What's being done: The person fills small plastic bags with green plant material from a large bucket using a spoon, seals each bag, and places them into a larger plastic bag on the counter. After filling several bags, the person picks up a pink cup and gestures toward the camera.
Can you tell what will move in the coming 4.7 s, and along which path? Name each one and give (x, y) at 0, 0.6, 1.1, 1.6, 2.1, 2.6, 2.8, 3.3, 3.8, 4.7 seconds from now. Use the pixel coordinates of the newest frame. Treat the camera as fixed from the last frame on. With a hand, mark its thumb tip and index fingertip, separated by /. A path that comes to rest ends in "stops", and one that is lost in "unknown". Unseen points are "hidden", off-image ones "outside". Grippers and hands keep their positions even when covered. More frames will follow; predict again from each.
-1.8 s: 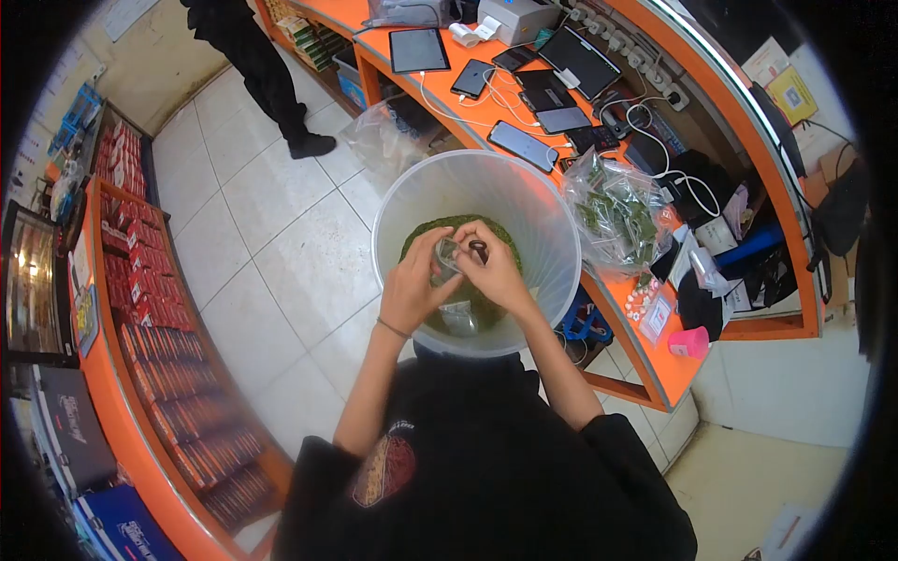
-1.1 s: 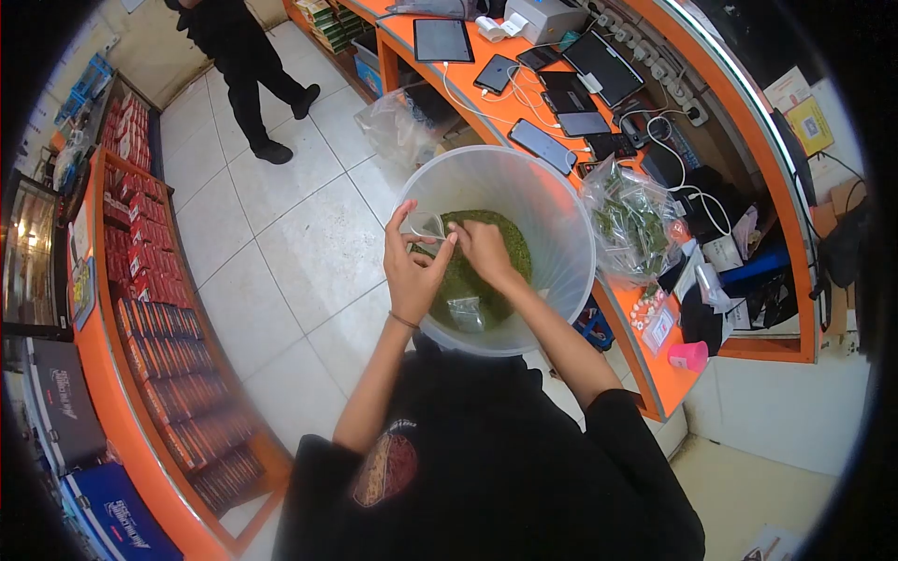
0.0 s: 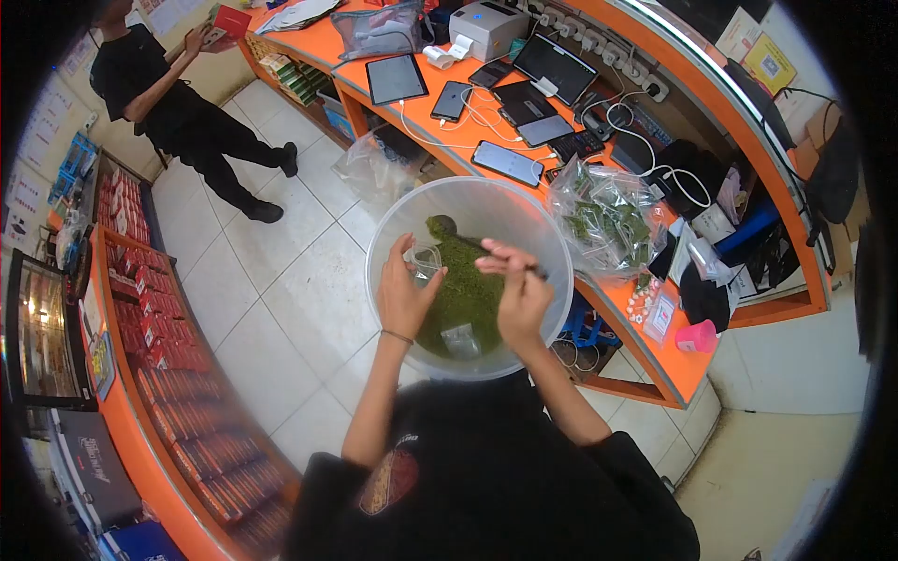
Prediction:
black long-handled spoon: (480, 247) (482, 267) (475, 243) (497, 265) (489, 279) (487, 286) (492, 294) (519, 293) (542, 292) (509, 305)
small clear zip bag: (424, 262) (414, 257) (434, 272) (446, 282) (446, 291) (455, 293) (450, 292) (557, 194) hidden hidden
small clear zip bag: (459, 341) (459, 341) (459, 341) (459, 341) (459, 341) (459, 341) (459, 341) (459, 341) (463, 341) (478, 320)
left hand: (441, 268)/(409, 232) (441, 263)/(391, 227) (443, 283)/(415, 233) (431, 267)/(438, 263) (432, 267)/(437, 265) (449, 279)/(450, 278) (433, 269)/(431, 266) (553, 182)/(543, 181) (464, 329)/(454, 314) (452, 316)/(456, 313)
right hand: (507, 254)/(494, 248) (486, 258)/(481, 251) (457, 274)/(441, 256) (464, 263)/(465, 265) (462, 275)/(464, 279) (459, 284)/(464, 283) (469, 288)/(473, 287) (480, 303)/(488, 309) (530, 278)/(530, 278) (488, 306)/(488, 304)

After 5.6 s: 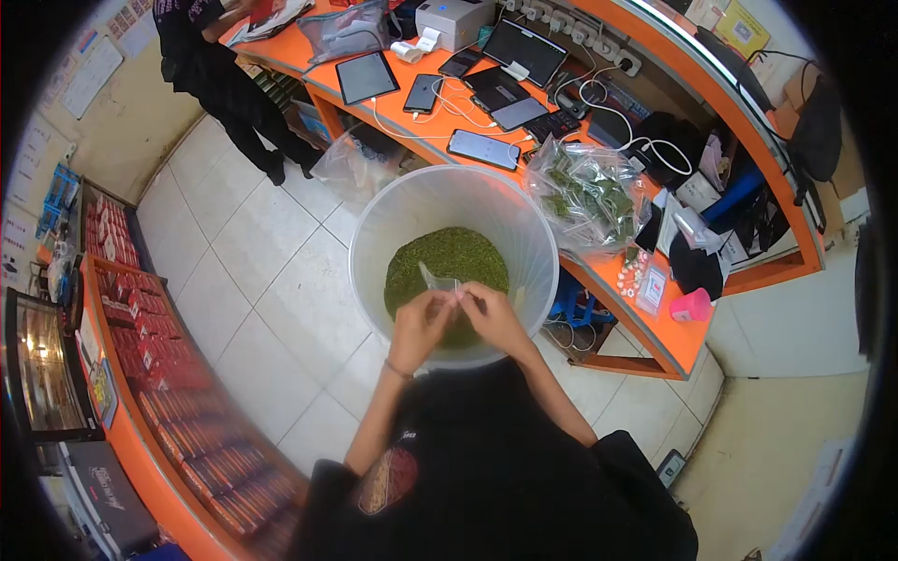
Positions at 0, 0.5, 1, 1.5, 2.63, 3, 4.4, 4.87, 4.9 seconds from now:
black long-handled spoon: hidden hidden (478, 290) (462, 277) (443, 284) (437, 286) (477, 279) (464, 275) (467, 273)
small clear zip bag: (439, 282) (427, 290) (446, 294) (426, 291) (396, 279) (383, 279) (434, 283) stops
left hand: (453, 300)/(450, 298) (448, 298)/(441, 302) (459, 308)/(447, 269) (445, 298)/(424, 262) (418, 286)/(382, 256) (408, 281)/(368, 255) (450, 290)/(421, 259) (438, 295)/(424, 253) (439, 292)/(427, 254)
right hand: (459, 291)/(461, 297) (459, 291)/(466, 290) (460, 284)/(466, 258) (441, 275)/(443, 275) (415, 271)/(420, 272) (446, 243)/(438, 260) (454, 275)/(464, 276) stops

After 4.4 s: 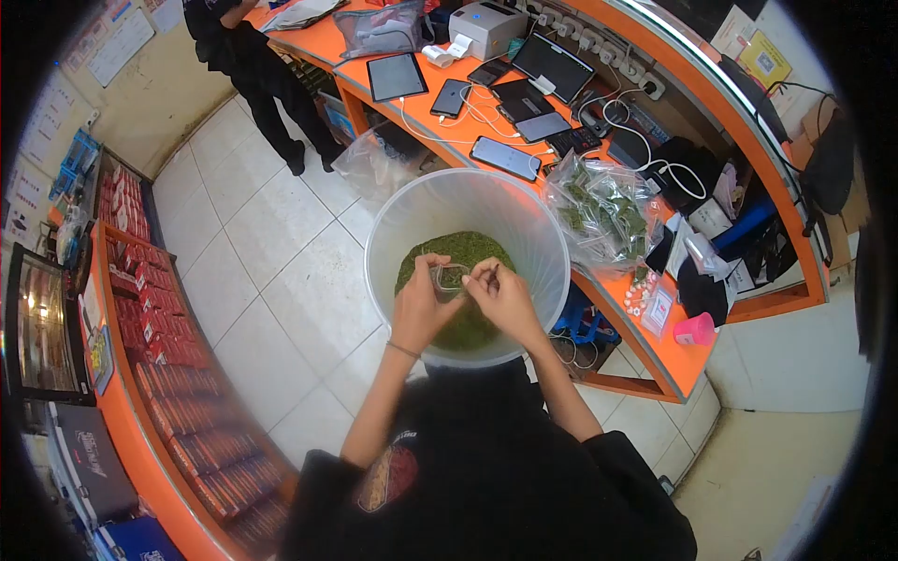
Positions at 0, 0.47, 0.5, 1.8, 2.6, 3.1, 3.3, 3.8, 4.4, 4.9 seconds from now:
small clear zip bag: (449, 279) (453, 277) (453, 279) (454, 279) (464, 304) (465, 277) (474, 269) (482, 218) hidden hidden
small bag of green leaves: (641, 274) (641, 274) (641, 274) (641, 274) (641, 274) (641, 274) (641, 274) (641, 274) (644, 274) (630, 225)
left hand: (464, 289)/(439, 255) (451, 293)/(442, 250) (452, 289)/(445, 250) (453, 282)/(455, 271) (459, 274)/(461, 267) (453, 256)/(449, 256) (432, 252)/(441, 253) (474, 196)/(474, 207) (657, 303)/(653, 287) (653, 222)/(647, 216)
right hand: (470, 273)/(479, 275) (473, 276)/(477, 271) (473, 277)/(476, 271) (477, 269)/(478, 274) (473, 278)/(475, 274) (488, 285)/(492, 283) (494, 281)/(498, 281) (511, 274)/(511, 273) (512, 306)/(495, 291) (530, 311)/(514, 301)

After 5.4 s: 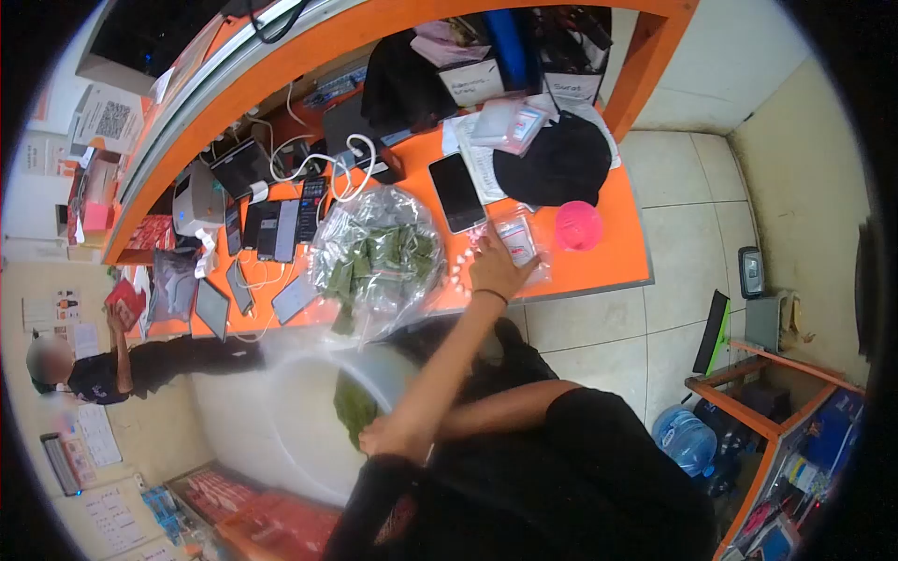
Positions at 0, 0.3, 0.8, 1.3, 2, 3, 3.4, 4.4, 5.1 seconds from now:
pack of zip bags with red and white label: (516, 243) (504, 245) (471, 223) stops
bunch of small clear zip bags: hidden (536, 261) (532, 259) (485, 261) (372, 444) (371, 415) (361, 417) stops
pink plastic cup: (578, 226) (578, 226) (578, 226) (578, 226) (578, 226) (577, 220) (451, 433) outside outside
left hand: (528, 253)/(491, 224) (503, 250)/(480, 210) (531, 256)/(529, 221) (499, 261)/(489, 252) (354, 444)/(348, 437) (370, 415)/(365, 414) (365, 422)/(357, 417) (361, 415)/(357, 416) (360, 416)/(356, 416)
right hand: (392, 460)/(373, 448) (383, 461)/(374, 445) (388, 455)/(381, 443) (380, 454)/(374, 443) (336, 420)/(334, 416) (544, 230)/(597, 204) (384, 507)/(382, 408) unknown

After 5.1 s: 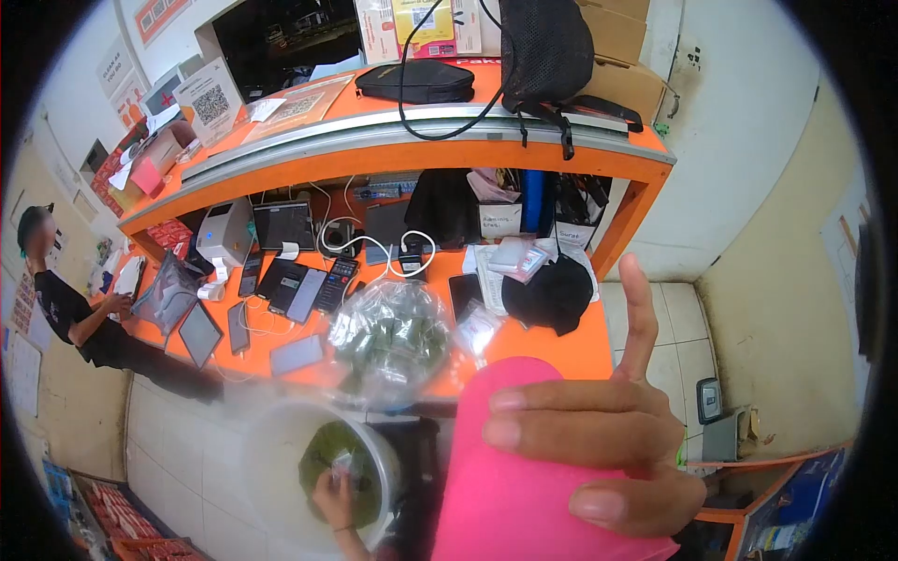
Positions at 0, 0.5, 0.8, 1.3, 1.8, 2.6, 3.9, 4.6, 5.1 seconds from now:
black long-handled spoon: (337, 470) (337, 470) (337, 470) (337, 471) (337, 471) (336, 471) (310, 493) (299, 500) (279, 490)
bunch of small clear zip bags: (342, 468) (341, 467) (341, 467) (343, 467) (341, 465) (341, 466) (322, 488) (309, 500) (293, 513)
pink plastic cup: (530, 470) (528, 469) (531, 469) (536, 466) (542, 462) (555, 454) (574, 347) (561, 355) (561, 355)
left hand: (344, 470)/(339, 470) (344, 470)/(340, 469) (344, 471)/(339, 470) (343, 470)/(338, 470) (344, 470)/(341, 470) (345, 470)/(341, 470) (325, 489)/(325, 493) (305, 501)/(305, 499) (291, 516)/(289, 514)
right hand: (547, 511)/(582, 481) (484, 505)/(515, 510) (482, 506)/(518, 520) (467, 527)/(566, 552) (473, 526)/(575, 540) (479, 502)/(591, 528) (548, 346)/(587, 333) (337, 456)/(332, 447) (273, 482)/(273, 480)

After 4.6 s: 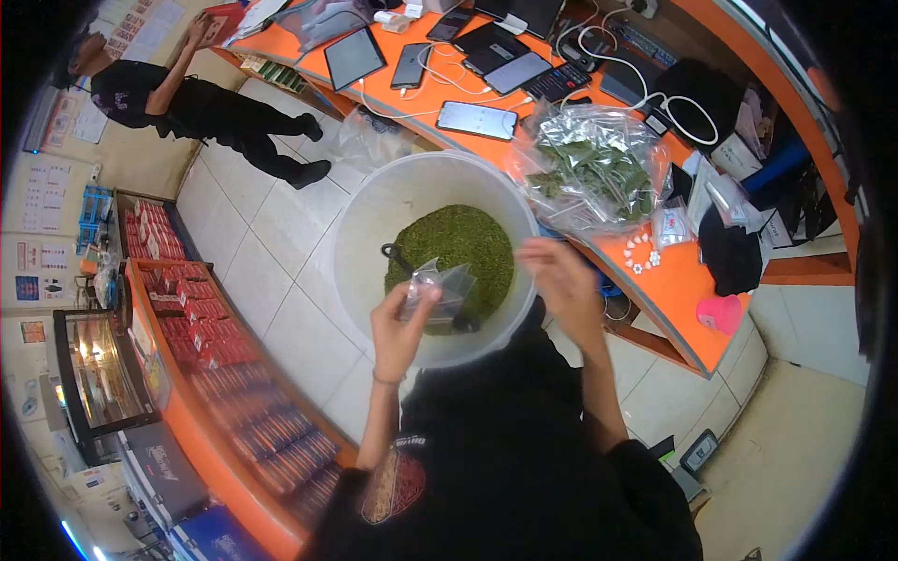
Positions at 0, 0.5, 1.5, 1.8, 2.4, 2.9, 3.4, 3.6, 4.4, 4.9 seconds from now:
black long-handled spoon: (425, 285) (414, 261) (439, 312) (436, 309) (431, 319) (450, 320) (422, 317) (440, 302) (427, 273) (414, 297)
bunch of small clear zip bags: (439, 290) (400, 296) (407, 306) (410, 323) (410, 313) (411, 305) (382, 300) (401, 300) (355, 295) (344, 291)
left hand: (434, 290)/(431, 286) (395, 298)/(392, 294) (359, 315)/(360, 299) (403, 318)/(401, 307) (409, 319)/(407, 310) (401, 308)/(392, 311) (398, 307)/(382, 311) (397, 312)/(387, 306) (377, 299)/(349, 264) (365, 291)/(331, 260)
right hand: (534, 260)/(528, 244) (417, 248)/(412, 246) (420, 297)/(426, 302) (412, 299)/(420, 304) (418, 311)/(425, 314) (422, 312)/(431, 315) (412, 308)/(415, 295) (424, 300)/(427, 281) (422, 271)/(426, 262) (418, 272)/(418, 282)

